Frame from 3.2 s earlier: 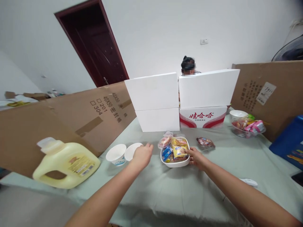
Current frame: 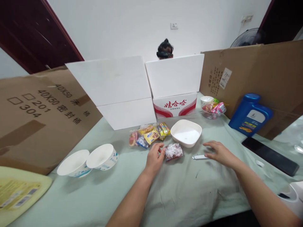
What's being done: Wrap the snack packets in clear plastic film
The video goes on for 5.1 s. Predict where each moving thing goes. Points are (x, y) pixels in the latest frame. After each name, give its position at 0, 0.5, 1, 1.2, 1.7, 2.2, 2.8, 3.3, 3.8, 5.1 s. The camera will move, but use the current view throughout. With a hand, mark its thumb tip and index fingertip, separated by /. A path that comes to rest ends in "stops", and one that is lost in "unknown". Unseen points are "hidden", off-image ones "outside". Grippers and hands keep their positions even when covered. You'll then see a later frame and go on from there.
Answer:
white utility knife: (201, 157) (184, 156) (212, 154) stops
brown snack packets: (174, 152) (175, 155) (182, 161) (182, 159) (177, 158) (176, 159) (173, 165) (172, 164) (185, 132) (190, 133)
clear plastic film: (174, 151) (175, 156) (181, 161) (181, 158) (177, 157) (177, 156) (180, 174) (182, 176) (184, 182) (163, 180)
left hand: (165, 149)/(165, 145) (174, 165)/(171, 145) (179, 163)/(178, 161) (165, 154)/(163, 156) (162, 165)/(166, 163) (164, 163)/(168, 162) (178, 201)/(176, 199) (167, 190)/(170, 167) (164, 205)/(165, 177) (158, 171)/(159, 163)
right hand: (204, 153)/(202, 146) (195, 156)/(189, 154) (185, 167)/(181, 155) (195, 152)/(192, 151) (193, 158)/(190, 157) (192, 161)/(189, 163) (183, 174)/(174, 163) (181, 171)/(172, 162) (194, 136)/(188, 132) (185, 212)/(177, 192)

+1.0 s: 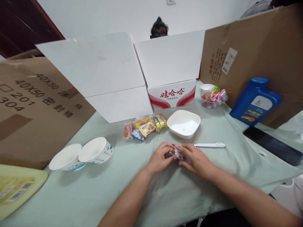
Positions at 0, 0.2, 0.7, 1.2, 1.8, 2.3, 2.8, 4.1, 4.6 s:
brown snack packets: (176, 154) (177, 152) (171, 151) (171, 152) (168, 158) (167, 156) (181, 123) (188, 124) (188, 124)
clear plastic film: (177, 154) (177, 150) (172, 149) (172, 148) (176, 166) (178, 167) (180, 173) (159, 172) (163, 168)
left hand: (175, 155)/(174, 153) (161, 146)/(159, 148) (158, 157)/(162, 156) (159, 156)/(164, 154) (173, 193)/(172, 191) (163, 182)/(166, 159) (160, 196)/(162, 168) (154, 163)/(155, 155) (158, 209)/(159, 190)
right hand: (182, 159)/(178, 147) (192, 143)/(190, 142) (190, 150)/(187, 149) (189, 153)/(186, 155) (179, 166)/(170, 155) (178, 162)/(168, 154) (191, 126)/(185, 122) (180, 205)/(173, 184) (190, 185)/(188, 192)

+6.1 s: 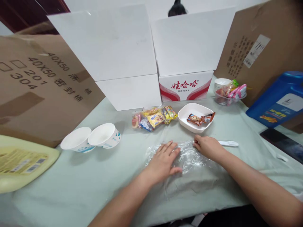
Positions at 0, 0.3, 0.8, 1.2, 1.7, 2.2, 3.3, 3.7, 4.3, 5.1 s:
white utility knife: (227, 143) (209, 142) (223, 143) stops
clear plastic film: (185, 158) (188, 157) (175, 151) (180, 157) (176, 156) (177, 155) (180, 149) (193, 156) (188, 156) (192, 159)
left hand: (179, 166)/(179, 150) (179, 174)/(180, 151) (171, 166)/(172, 145) (177, 176)/(179, 150) (161, 181)/(158, 165) (151, 161)/(152, 162) (174, 159)/(177, 153) (184, 179)/(195, 177) (185, 185)/(193, 174) (187, 185)/(194, 178)
right hand: (196, 143)/(197, 143) (207, 135)/(207, 135) (199, 152)/(194, 145) (193, 156)/(188, 147) (205, 178)/(196, 163) (210, 160)/(208, 163) (206, 155)/(192, 149) (202, 147)/(193, 151) (186, 150)/(182, 143) (188, 147)/(184, 147)

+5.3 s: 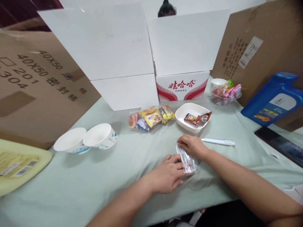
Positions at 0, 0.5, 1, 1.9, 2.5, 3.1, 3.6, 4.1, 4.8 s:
white paper bowl with blue print: (100, 136) (100, 136) (100, 136) (100, 136) (100, 136) (100, 136) (100, 136) (99, 135) (181, 150)
clear plastic film: (187, 160) (189, 158) (184, 158) (170, 155) (178, 156) (179, 154) (179, 156) (177, 154) hidden
left hand: (184, 184)/(194, 174) (179, 177)/(186, 171) (189, 169)/(185, 165) (170, 145)/(170, 143) (176, 152)/(176, 150) (176, 158)/(179, 157) (178, 162)/(179, 160) (107, 137)/(107, 135) (173, 161)/(176, 163)
right hand: (180, 144)/(178, 143) (182, 139)/(183, 141) (185, 137)/(188, 137) (175, 171)/(168, 171) (176, 152)/(177, 147) (179, 152)/(176, 150) (178, 154)/(176, 152) (181, 164)/(176, 157) (183, 169)/(179, 156)

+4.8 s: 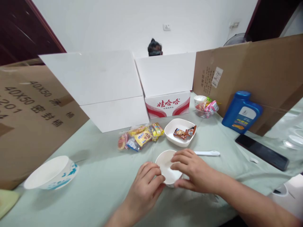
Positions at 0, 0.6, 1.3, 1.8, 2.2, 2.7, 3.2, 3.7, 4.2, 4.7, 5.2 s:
white paper bowl with blue print: (169, 167) (212, 134) (208, 130) (208, 130) (206, 131) (204, 132) (207, 130) stops
white utility knife: (207, 153) (207, 153) (207, 153) (207, 153) (207, 153) (207, 153) (207, 153) (207, 153) (207, 153) (201, 153) (196, 152)
brown snack packets: (185, 132) (185, 132) (181, 132) (175, 130) (173, 134) stops
yellow snack bars: (157, 130) (157, 130) (157, 130) (157, 130) (157, 130) (157, 130) (154, 131) (157, 130) (168, 162) stops
clear plastic film: (157, 130) (157, 130) (157, 130) (157, 130) (157, 130) (157, 130) (154, 131) (157, 130) (169, 162) stops
left hand: (163, 180)/(166, 182) (159, 176)/(164, 172) (159, 179)/(164, 176) (156, 179)/(163, 177) (156, 180)/(163, 177) (157, 182)/(162, 179) (158, 180)/(160, 177) (151, 167)/(154, 161) (159, 171)/(162, 167) (152, 170)/(155, 163) (147, 164)/(151, 158)
right hand: (173, 188)/(169, 174) (214, 141)/(211, 143) (179, 142)/(181, 133) (176, 145)/(171, 134) (203, 127)/(200, 126) (197, 126)/(197, 125) (160, 140)/(158, 132) (165, 130)/(163, 128) (187, 154)/(187, 149) (184, 157)/(178, 154) (200, 151)/(198, 151)

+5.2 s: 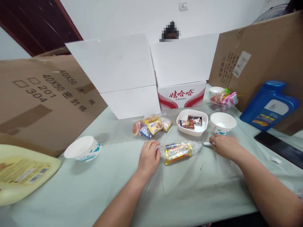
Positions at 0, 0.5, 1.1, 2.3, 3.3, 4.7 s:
white utility knife: (208, 144) (223, 149) stops
yellow snack bars: (178, 152) (177, 151) (180, 160) (175, 162) (193, 124) (193, 124)
clear plastic film: (180, 151) (182, 152) (179, 170) (181, 174) (172, 161) (173, 154)
left hand: (159, 150)/(162, 145) (174, 164)/(176, 167) (164, 176)/(168, 177) (170, 172)/(169, 147) (164, 175)/(159, 153) (158, 170)/(156, 168)
right hand: (212, 144)/(210, 145) (187, 163)/(183, 147) (197, 179)/(199, 178) (179, 173)/(174, 155) (190, 164)/(186, 153) (198, 162)/(193, 163)

